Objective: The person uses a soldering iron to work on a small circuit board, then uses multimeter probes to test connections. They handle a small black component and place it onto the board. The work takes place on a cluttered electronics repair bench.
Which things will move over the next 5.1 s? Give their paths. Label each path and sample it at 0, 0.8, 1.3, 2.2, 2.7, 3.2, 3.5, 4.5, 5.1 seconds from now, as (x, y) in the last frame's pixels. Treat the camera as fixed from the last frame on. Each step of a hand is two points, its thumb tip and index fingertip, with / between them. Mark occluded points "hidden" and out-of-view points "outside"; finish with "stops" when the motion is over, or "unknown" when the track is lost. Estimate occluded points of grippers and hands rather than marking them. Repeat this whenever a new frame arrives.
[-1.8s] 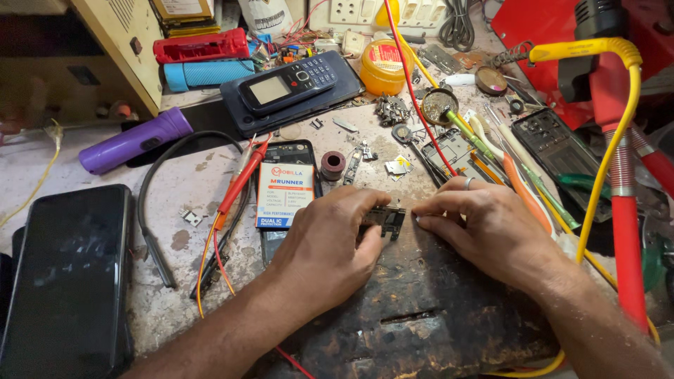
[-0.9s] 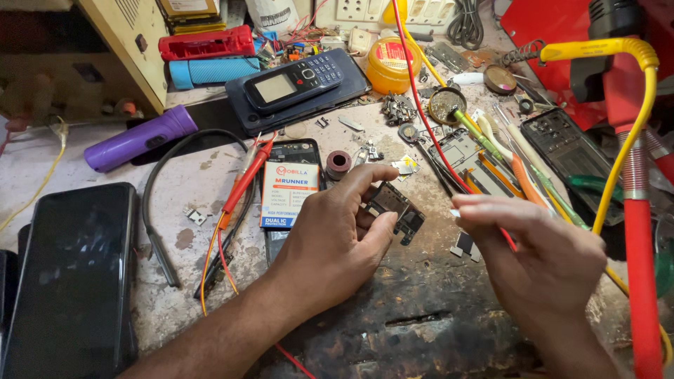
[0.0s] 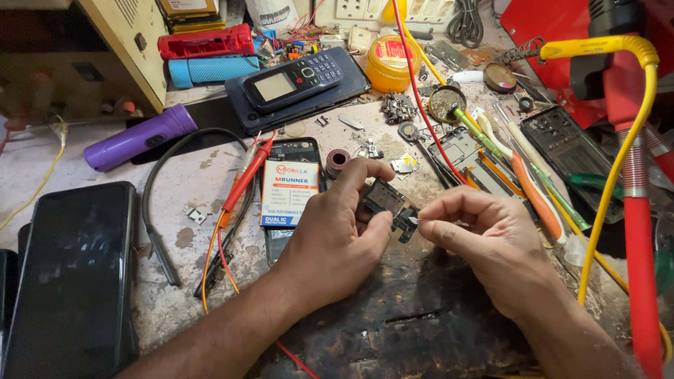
tiny white square pad: (414, 220) (400, 215) (399, 216) (396, 214) (401, 214) (405, 208) hidden hidden (393, 203)
left hand: (388, 217)/(385, 179) (385, 213)/(380, 181) (392, 218)/(377, 184) (390, 215)/(374, 189) (390, 215)/(374, 187) (389, 207)/(388, 187) (391, 213)/(391, 194) (399, 212)/(383, 193) (371, 195)/(381, 182)
right hand: (428, 227)/(423, 219) (413, 220)/(409, 210) (410, 221)/(408, 212) (407, 220)/(407, 212) (415, 212)/(417, 192) (418, 204)/(418, 180) (412, 214)/(419, 179) (471, 247)/(471, 231) (478, 249)/(473, 230)

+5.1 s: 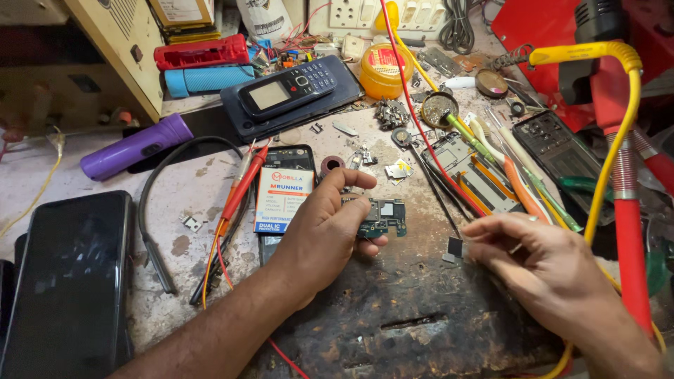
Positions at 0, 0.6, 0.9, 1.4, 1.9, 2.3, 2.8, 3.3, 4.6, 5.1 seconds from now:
small phone circuit board: (375, 215) (373, 208) (373, 209) (381, 215) (384, 228) (384, 222) (384, 216) stops
black and silver shield cover: (453, 249) (453, 249) (455, 253) (447, 232) (422, 231) (421, 206) (422, 205) (429, 203) (430, 216) (421, 220)
left hand: (365, 202)/(375, 189) (363, 204)/(367, 182) (363, 207)/(369, 183) (392, 214)/(394, 221) (404, 227)/(398, 231) (389, 209)/(399, 219) (381, 218)/(390, 196) (374, 207)/(390, 192) (378, 213)/(395, 194) (379, 214)/(396, 194)
right hand: (472, 254)/(467, 235) (467, 255)/(461, 236) (461, 275)/(458, 243) (465, 231)/(454, 215) (439, 217)/(428, 200) (441, 217)/(432, 196) (443, 212)/(431, 187) (446, 211)/(431, 186) (451, 221)/(437, 182) (430, 232)/(425, 201)

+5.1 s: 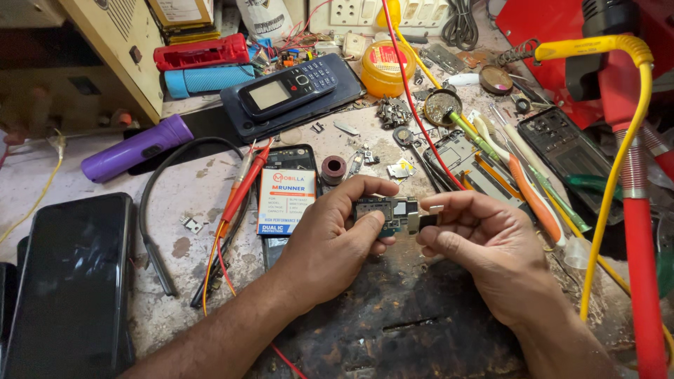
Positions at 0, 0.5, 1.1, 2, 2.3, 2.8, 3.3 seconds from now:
tiny white square pad: (399, 208) (399, 210) (396, 222) (394, 221) (392, 219) (392, 216) (396, 214)
black and silver shield cover: (422, 222) (438, 211) (432, 230) stops
small silver metal shield plate: (400, 168) (400, 168) (400, 168) (400, 173) (399, 173) (424, 224) (433, 209)
left hand: (380, 215)/(397, 195) (379, 217)/(386, 198) (377, 221)/(383, 206) (375, 219)/(380, 206) (374, 217)/(379, 204) (372, 215)/(379, 202) (376, 215)/(385, 201)
right hand: (432, 233)/(427, 202) (445, 216)/(436, 202) (415, 187)/(412, 167) (413, 179)/(403, 162) (412, 180)/(410, 166) (437, 224)/(432, 202) (441, 219)/(438, 209)

